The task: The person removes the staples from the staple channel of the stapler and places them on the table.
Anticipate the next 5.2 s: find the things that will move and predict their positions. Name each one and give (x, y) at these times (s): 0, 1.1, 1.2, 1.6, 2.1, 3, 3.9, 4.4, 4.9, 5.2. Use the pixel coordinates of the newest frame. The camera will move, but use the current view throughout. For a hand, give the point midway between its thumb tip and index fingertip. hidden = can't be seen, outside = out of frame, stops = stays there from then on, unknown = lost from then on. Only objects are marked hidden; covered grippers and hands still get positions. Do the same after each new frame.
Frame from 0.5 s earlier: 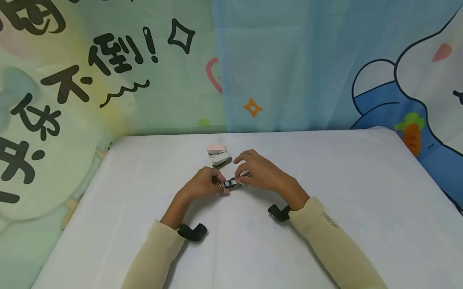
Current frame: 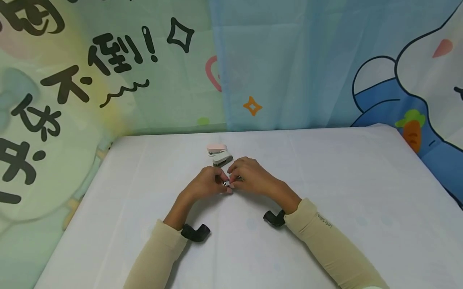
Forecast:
white and gray mini stapler: (229, 184) (229, 183) (231, 183) (237, 180) (236, 180) (237, 181) (255, 153) (275, 150) (283, 150) (283, 149)
small strip of staples: hidden hidden (231, 175) (246, 147) stops
left hand: (239, 185) (238, 185) (238, 185) (238, 184) (237, 184) (238, 184) (260, 156) (278, 153) (286, 152) (286, 152)
right hand: (241, 184) (241, 179) (242, 175) (256, 147) (258, 147) (263, 152) (278, 148) (297, 143) (305, 143) (307, 144)

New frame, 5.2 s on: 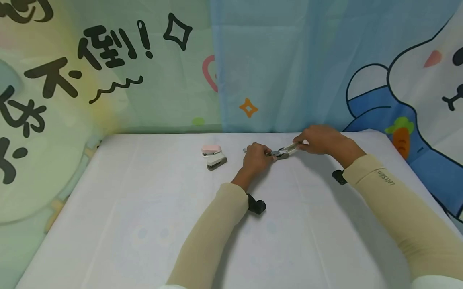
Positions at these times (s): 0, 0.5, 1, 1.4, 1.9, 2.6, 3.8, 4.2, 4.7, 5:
white and gray mini stapler: (216, 161) (216, 161) (216, 161) (216, 162) (211, 165) (221, 174) (235, 187) (236, 189) (229, 189) (229, 189)
left hand: (282, 155) (279, 146) (240, 150) (226, 161) (224, 167) (233, 173) (237, 187) stops
right hand: (302, 147) (293, 137) (254, 149) (224, 157) (221, 162) (229, 169) (252, 178) (249, 181) (240, 186) (239, 186)

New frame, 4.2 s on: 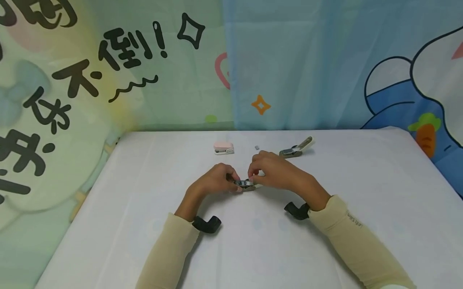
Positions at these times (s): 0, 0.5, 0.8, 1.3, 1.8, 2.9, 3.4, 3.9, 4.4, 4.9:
small strip of staples: hidden hidden hidden hidden hidden (239, 170) (249, 154) (253, 157) stops
right hand: (260, 179) (251, 184) (250, 183) (248, 185) (248, 184) (249, 171) (260, 153) (265, 155) (264, 154) (264, 171)

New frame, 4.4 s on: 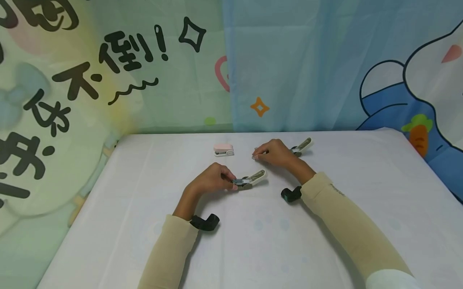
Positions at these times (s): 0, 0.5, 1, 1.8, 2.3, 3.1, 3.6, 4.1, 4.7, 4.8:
white and gray mini stapler: (249, 181) (251, 180) (270, 176) (301, 166) (300, 168) (304, 161) stops
pink mini stapler: (224, 149) (224, 149) (224, 149) (224, 149) (224, 149) (224, 149) (222, 148) (223, 150) (234, 170) (239, 175)
left hand: (245, 183) (247, 182) (266, 178) (295, 170) (293, 167) (233, 142) (229, 151) (233, 153) (244, 173) (246, 177)
right hand: (264, 155) (265, 171) (285, 169) (314, 160) (305, 151) (253, 135) (235, 145) (233, 148) (243, 173) (245, 176)

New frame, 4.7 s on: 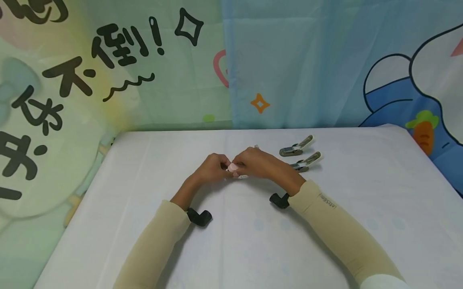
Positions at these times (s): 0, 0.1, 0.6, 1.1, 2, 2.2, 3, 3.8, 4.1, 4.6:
pink mini stapler: (233, 169) (238, 174) (248, 183) (250, 180) (255, 178) (255, 177) (246, 183) (246, 182) (250, 183) (255, 182)
small strip of staples: hidden hidden hidden hidden hidden hidden hidden hidden (248, 174) (256, 159)
left hand: (243, 172) (246, 176) (254, 186) (254, 186) (254, 181) (254, 180) (254, 183) (253, 181) (251, 183) (249, 184)
right hand: (242, 171) (244, 175) (255, 184) (255, 175) (275, 178) (268, 175) (257, 183) (256, 182) (261, 176) (267, 159)

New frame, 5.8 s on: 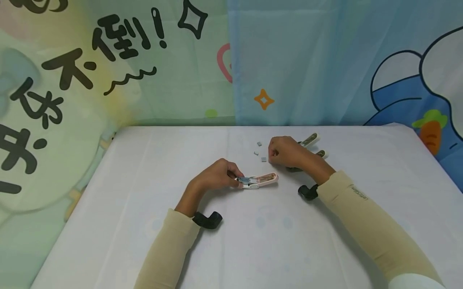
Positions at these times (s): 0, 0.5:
right hand: (277, 159) (277, 178)

